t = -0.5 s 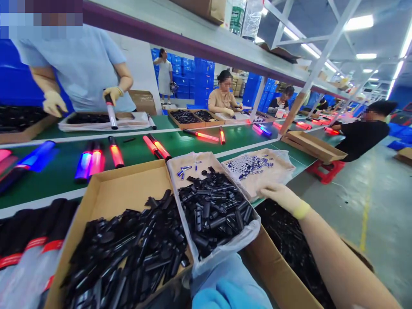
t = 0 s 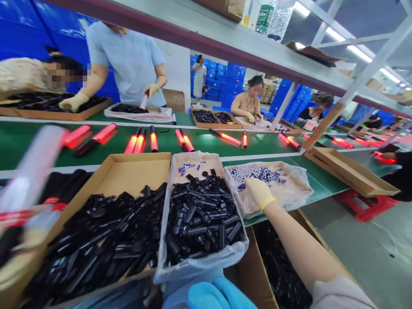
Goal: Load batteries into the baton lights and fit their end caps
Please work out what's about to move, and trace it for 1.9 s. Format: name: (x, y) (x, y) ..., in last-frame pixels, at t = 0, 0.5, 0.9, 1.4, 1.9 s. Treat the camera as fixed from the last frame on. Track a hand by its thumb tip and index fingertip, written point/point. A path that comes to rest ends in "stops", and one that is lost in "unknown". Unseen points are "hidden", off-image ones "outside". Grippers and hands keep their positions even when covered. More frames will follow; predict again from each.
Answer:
baton light with clear tube, red band and black handle: (107, 229) (200, 212) (182, 217) (161, 209) (158, 202)
small blue battery: hidden (212, 253) (194, 261) (166, 251) (161, 240)
right hand: (246, 185)/(246, 186) (225, 263)/(219, 269) (203, 273)/(199, 274) (158, 269)/(168, 273) (187, 218)/(192, 206)

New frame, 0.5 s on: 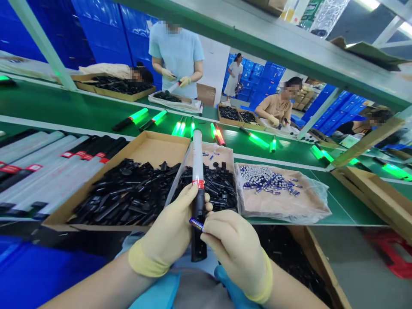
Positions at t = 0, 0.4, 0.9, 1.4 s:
baton light with clear tube, red band and black handle: (198, 191) (182, 190) (168, 179) (168, 173)
small blue battery: (197, 224) (182, 226) (163, 212) (162, 204)
left hand: (199, 185)/(207, 189) (185, 185)/(189, 186) (172, 179)/(174, 177) (168, 172)/(174, 169)
right hand: (205, 236)/(199, 239) (186, 238)/(183, 239) (153, 223)/(160, 229) (188, 194)/(195, 186)

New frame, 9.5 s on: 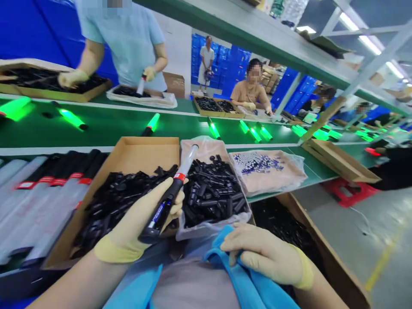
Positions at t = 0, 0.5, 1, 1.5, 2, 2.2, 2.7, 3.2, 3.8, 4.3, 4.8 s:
baton light with clear tube, red band and black handle: hidden hidden (193, 187) (176, 192) (120, 201) (117, 207) (128, 203) (143, 200) (115, 194) (122, 194) (137, 194)
small blue battery: hidden hidden (244, 173) (173, 216) (103, 235) (90, 245) (104, 240) (125, 234) (107, 227) (111, 231) (123, 232)
black plastic battery cover: hidden hidden hidden hidden hidden hidden hidden (143, 193) (168, 189) hidden hidden
right hand: (245, 263)/(220, 254) (256, 176)/(253, 176) (246, 172)/(243, 172) (177, 208)/(174, 211) (157, 186)/(147, 185) (171, 179)/(169, 181) (147, 212)/(139, 213) (138, 204)/(145, 189) (170, 185)/(170, 178) (173, 174)/(172, 174) (139, 190)/(137, 181)

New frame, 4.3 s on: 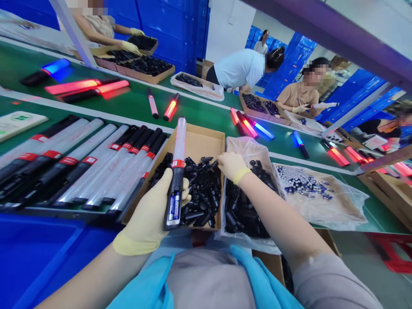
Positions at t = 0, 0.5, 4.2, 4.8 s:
baton light with clear tube, red band and black handle: hidden hidden (255, 180) (266, 179)
left hand: (174, 170)/(185, 179) (183, 175)/(191, 185) (255, 182)/(256, 186) (272, 183)/(266, 186)
right hand: (219, 166)/(217, 165) (201, 177)/(199, 167) (308, 188)/(310, 186) (265, 206)/(263, 206)

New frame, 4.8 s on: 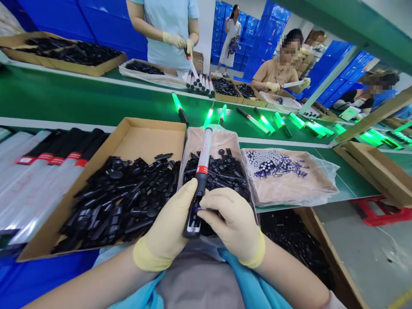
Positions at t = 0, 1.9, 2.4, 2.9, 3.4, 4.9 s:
baton light with clear tube, red band and black handle: (201, 178) (195, 172) (205, 174) (192, 176) hidden (146, 189)
small blue battery: (196, 212) (192, 204) (208, 212) (196, 209) hidden hidden
small blue battery: hidden hidden (215, 203) (201, 207) hidden hidden
left hand: (208, 182)/(204, 186) (195, 174)/(203, 179) (210, 181)/(214, 174) (199, 181)/(204, 176) unknown
right hand: (198, 213)/(196, 213) (274, 172)/(273, 171) (223, 205)/(217, 197) (197, 219)/(197, 206) (249, 181)/(243, 167) (124, 261)/(127, 215)

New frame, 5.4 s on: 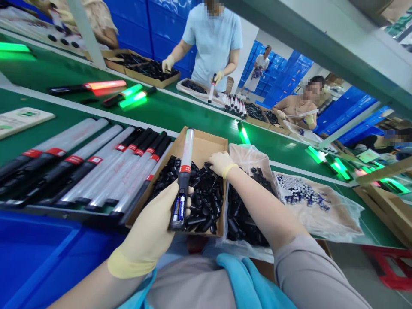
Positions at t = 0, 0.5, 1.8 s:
baton light with clear tube, red band and black handle: (184, 176) (187, 175) (225, 178)
black plastic battery cover: (208, 165) (217, 168) (217, 215)
left hand: (186, 181)/(192, 186) (195, 187)/(199, 180) (219, 203)/(223, 183)
right hand: (210, 166)/(210, 163) (215, 172)/(217, 169) (223, 209)/(210, 210)

